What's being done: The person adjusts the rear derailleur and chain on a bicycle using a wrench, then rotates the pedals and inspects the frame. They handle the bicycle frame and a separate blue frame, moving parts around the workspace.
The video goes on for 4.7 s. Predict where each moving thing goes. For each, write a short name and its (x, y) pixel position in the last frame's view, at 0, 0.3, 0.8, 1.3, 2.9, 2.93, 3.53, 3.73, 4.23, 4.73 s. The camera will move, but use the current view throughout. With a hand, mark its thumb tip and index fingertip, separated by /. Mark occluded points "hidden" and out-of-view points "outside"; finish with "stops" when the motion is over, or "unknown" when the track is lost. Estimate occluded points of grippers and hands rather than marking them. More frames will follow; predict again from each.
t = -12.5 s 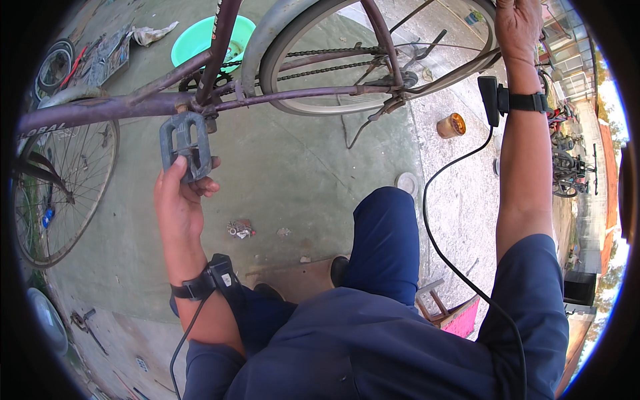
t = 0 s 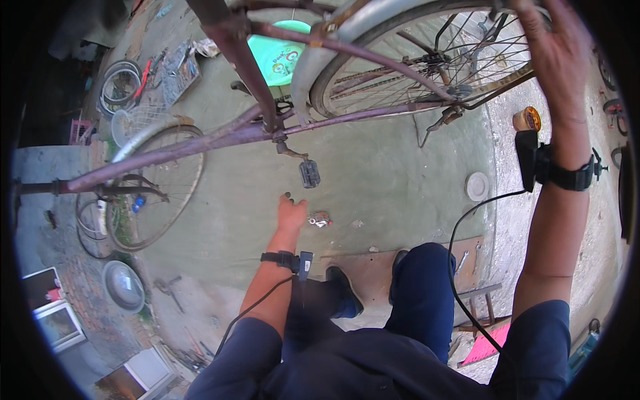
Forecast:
purple bicycle: (272, 125) (257, 110) (195, 131) (136, 160) (218, 91) (219, 91) (221, 96) (224, 97) (258, 116) (263, 121)
left hand: (303, 200)/(286, 193) (292, 225)/(273, 214) (192, 310)/(187, 296) unknown
right hand: (503, 2)/outside (503, 10)/outside (535, 44)/outside unknown

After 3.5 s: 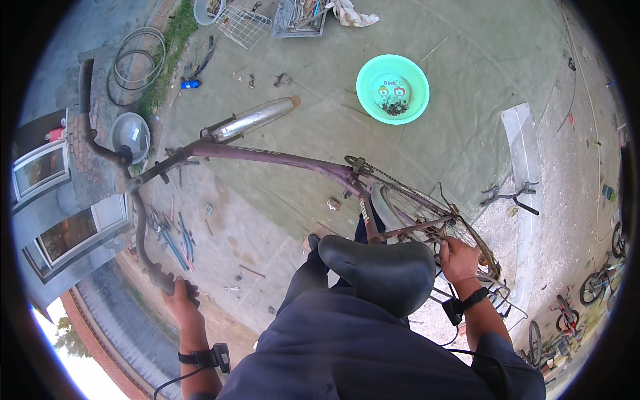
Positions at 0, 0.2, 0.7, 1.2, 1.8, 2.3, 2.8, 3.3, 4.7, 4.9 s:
purple bicycle: (346, 176) (346, 176) (351, 184) (350, 185) (345, 179) (347, 178) (212, 156) stops
left hand: (179, 278)/(174, 273) (177, 279)/(172, 274) (172, 281)/(171, 279) (169, 282)/(172, 283) (179, 276)/(179, 275) (178, 270)/(184, 259) (285, 316)/(285, 312) (309, 334)/(314, 331) (318, 356)/(324, 352) (319, 356)/(325, 351)
right hand: (444, 245)/(447, 241) (443, 245)/(446, 241) (442, 249)/(444, 250) (442, 250)/(445, 251) (449, 240)/(451, 242) (482, 197)/(475, 196) (354, 209)/(366, 164) (271, 249)/(278, 236) (239, 301)/(245, 288) (237, 302)/(243, 291)

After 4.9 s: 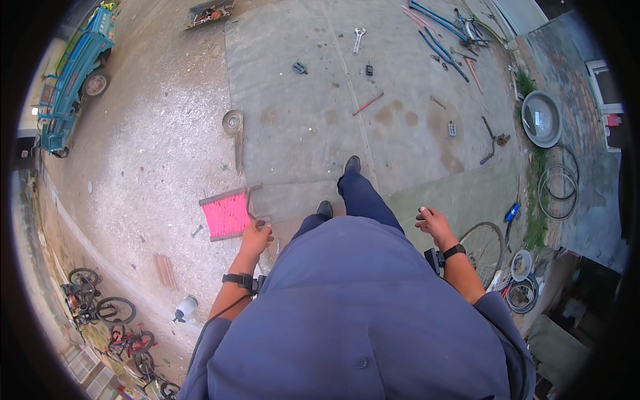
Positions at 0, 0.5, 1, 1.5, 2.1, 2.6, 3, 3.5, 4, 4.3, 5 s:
pink woven folding stool: (227, 214) (227, 214) (227, 214) (227, 214) (227, 214) (227, 214) (227, 214) (227, 214) (227, 214) (237, 222) (206, 188)
left hand: (269, 226)/(265, 223) (268, 179)/(261, 180) (276, 114)/(268, 117) (293, 49)/(288, 52) (292, 49)/(287, 52) (276, 86)/(270, 88) (256, 144)/(253, 145) (236, 212)/(234, 215) (242, 233)/(246, 244) (248, 241)/(259, 244) (205, 208)/(210, 206)
right hand: (422, 208)/(419, 211) (417, 147)/(414, 153) (428, 134)/(423, 142) (427, 121)/(421, 131) (423, 127)/(416, 136) (417, 135)/(412, 142) (402, 155)/(402, 162) (359, 145)/(366, 152) (316, 157)/(326, 161) (325, 147)/(335, 151) (348, 150)/(356, 157)

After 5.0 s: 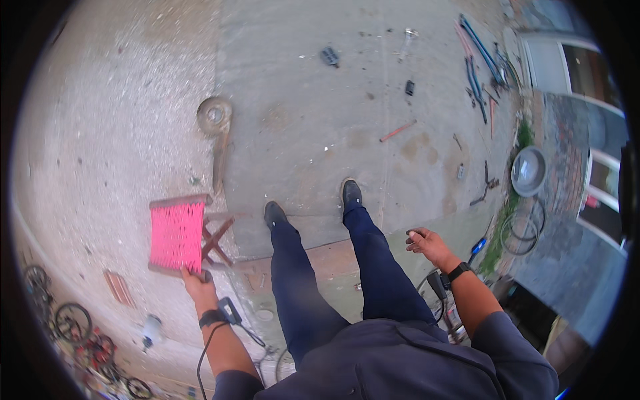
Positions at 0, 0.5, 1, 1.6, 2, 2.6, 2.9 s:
pink woven folding stool: (179, 236) (220, 228) (381, 109) (477, 73) (494, 76) (494, 63) (494, 64)
left hand: (182, 264)/(188, 262) (202, 277)/(201, 270) (397, 128)/(380, 130) (502, 71)/(490, 71) (519, 76)/(511, 76) (509, 57)/(498, 51) (507, 56)/(497, 49)
right hand: (411, 233)/(408, 233) (450, 253)/(442, 253) (493, 238)/(485, 238) (519, 209)/(511, 210) (532, 178)/(526, 180) (541, 142)/(534, 144) (544, 133)/(537, 135)

